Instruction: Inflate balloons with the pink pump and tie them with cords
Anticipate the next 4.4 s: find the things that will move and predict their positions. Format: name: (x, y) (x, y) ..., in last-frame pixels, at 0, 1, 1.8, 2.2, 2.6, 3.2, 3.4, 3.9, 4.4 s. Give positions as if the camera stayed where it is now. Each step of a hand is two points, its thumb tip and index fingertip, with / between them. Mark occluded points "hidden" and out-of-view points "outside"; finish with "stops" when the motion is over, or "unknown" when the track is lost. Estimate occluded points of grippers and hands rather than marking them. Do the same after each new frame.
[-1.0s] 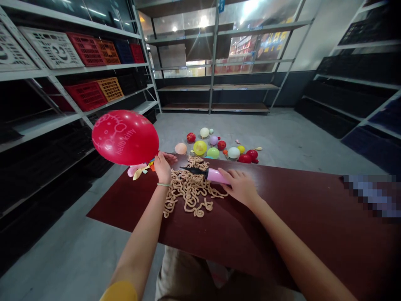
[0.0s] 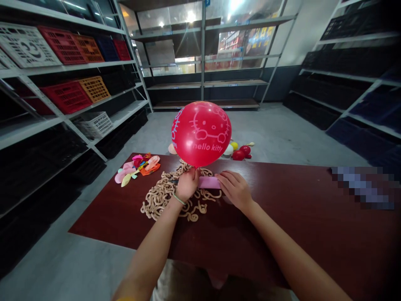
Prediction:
red Hello Kitty balloon: (201, 134) (216, 147) (228, 141) (209, 128) (187, 139) (186, 142) (187, 143) (217, 155) (220, 158)
beige cord: hidden hidden hidden hidden hidden (209, 163) (215, 163) (212, 131) (188, 148)
left hand: (198, 169)/(198, 177) (199, 170)/(199, 174) (197, 164)/(199, 173) (196, 165)/(196, 169) (182, 162)/(182, 163) (185, 161)/(185, 162) (189, 163)/(189, 164) (192, 166)/(193, 165) (192, 166)/(194, 165)
right hand: (222, 183)/(214, 177) (200, 166)/(191, 164) (207, 160)/(197, 162) (207, 160)/(192, 160) (206, 166)/(203, 167) (215, 160)/(214, 162) (221, 155)/(223, 156) (217, 95)/(215, 99) (195, 135)/(194, 136)

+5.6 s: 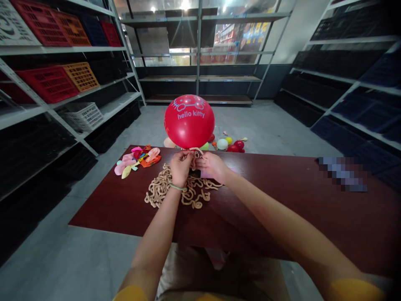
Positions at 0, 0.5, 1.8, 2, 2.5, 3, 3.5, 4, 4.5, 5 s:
red Hello Kitty balloon: (189, 122) (216, 134) (237, 152) (237, 152) (254, 155) (257, 155) (249, 151) (247, 153) (250, 155) (250, 154)
beige cord: (197, 151) (203, 154) (233, 149) (235, 149) (239, 149) (228, 155) (226, 159) (226, 161) stops
left hand: (192, 152)/(193, 153) (193, 151)/(193, 153) (235, 162)/(232, 164) (236, 160)/(232, 166) (236, 154)/(228, 163) (238, 157)/(233, 170) (227, 154)/(228, 167) (231, 159)/(228, 167) (233, 160)/(229, 161) (236, 161)/(229, 161)
right hand: (201, 155)/(197, 156) (212, 153)/(213, 152) (241, 136)/(236, 136) (243, 137)/(238, 136) (249, 143)/(245, 138) (226, 141)/(225, 136) (232, 157)/(227, 159) (235, 158)/(235, 164) (238, 168)/(240, 168) (234, 160)/(234, 160)

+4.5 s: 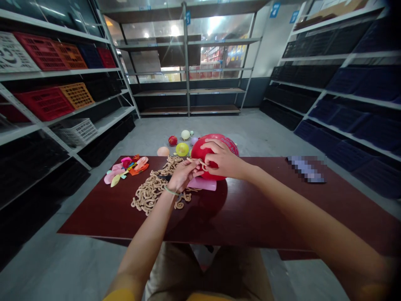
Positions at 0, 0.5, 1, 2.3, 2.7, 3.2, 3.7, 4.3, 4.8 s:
red Hello Kitty balloon: (215, 156) (216, 156) (210, 155) (204, 152) (205, 153) (203, 152) (207, 155) (206, 152) (214, 135)
right hand: (206, 167)/(208, 168) (203, 161)/(204, 162) (200, 160)/(202, 162) (209, 158)/(205, 159) (206, 159)/(204, 161) (215, 158)/(212, 161) (209, 162)/(207, 159) (215, 160)/(213, 160) (222, 153)/(241, 140)

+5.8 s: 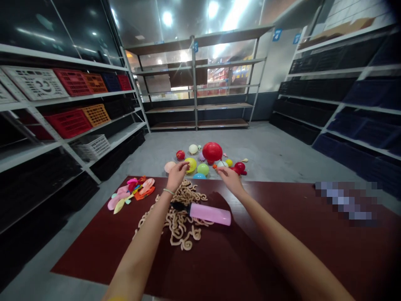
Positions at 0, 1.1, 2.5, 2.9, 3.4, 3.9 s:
pink hand pump: (208, 214) (208, 214) (208, 214) (208, 214) (208, 214) (196, 215)
peach balloon: (148, 184) (148, 184) (209, 194) (212, 202) (184, 200) (158, 186)
left hand: (187, 166)/(189, 164) (133, 191)/(136, 187) (203, 203)/(207, 208) (203, 216)/(208, 218) (185, 191)/(190, 193) (165, 184)/(163, 180)
right hand: (219, 171)/(215, 169) (149, 182)/(149, 183) (212, 186)/(213, 186) (216, 194)/(216, 192) (211, 194)/(211, 192) (200, 220)/(196, 203)

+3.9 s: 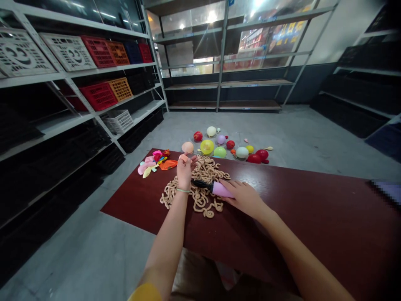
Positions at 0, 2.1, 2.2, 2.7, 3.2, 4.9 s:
pink hand pump: (221, 190) (225, 181) (223, 181) (236, 185) (239, 185) (231, 185)
peach balloon: (184, 159) (172, 154) (180, 153) (164, 156) (167, 152) (177, 154)
left hand: (191, 157)/(188, 153) (193, 156)/(198, 156) (193, 159)/(197, 162) (180, 158)/(181, 163) (183, 156)/(184, 160) (194, 156)/(198, 162)
right hand: (224, 195)/(220, 180) (231, 190)/(229, 175) (226, 190)/(225, 173) (240, 192)/(239, 177) (243, 194)/(238, 180) (238, 193)/(234, 177)

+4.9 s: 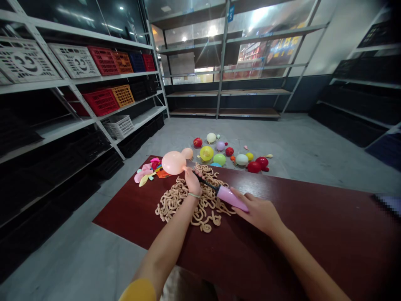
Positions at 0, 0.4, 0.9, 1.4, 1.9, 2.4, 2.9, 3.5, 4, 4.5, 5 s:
pink hand pump: (229, 197) (231, 200) (222, 198) (227, 199) (237, 199) (232, 198) (226, 197) (229, 197) (239, 196) (228, 195) (229, 193)
peach balloon: (174, 163) (171, 162) (172, 157) (164, 160) (151, 163) (171, 163) (173, 160) (150, 166) (147, 162) (182, 155) (173, 167)
left hand: (192, 165)/(195, 171) (186, 163)/(188, 168) (192, 164)/(196, 170) (186, 163)/(190, 170) (175, 162)/(178, 167) (187, 164)/(189, 169) (194, 167)/(197, 173) (183, 165)/(185, 170) (179, 162)/(182, 167) (193, 166)/(197, 171) (197, 168)/(200, 172)
right hand: (237, 206)/(232, 188) (239, 210)/(233, 190) (228, 210)/(226, 188) (233, 209)/(230, 190) (243, 208)/(238, 189) (238, 207)/(237, 190) (231, 207)/(232, 192) (234, 205)/(235, 190) (244, 205)/(243, 188) (235, 206)/(234, 188) (234, 201)/(236, 187)

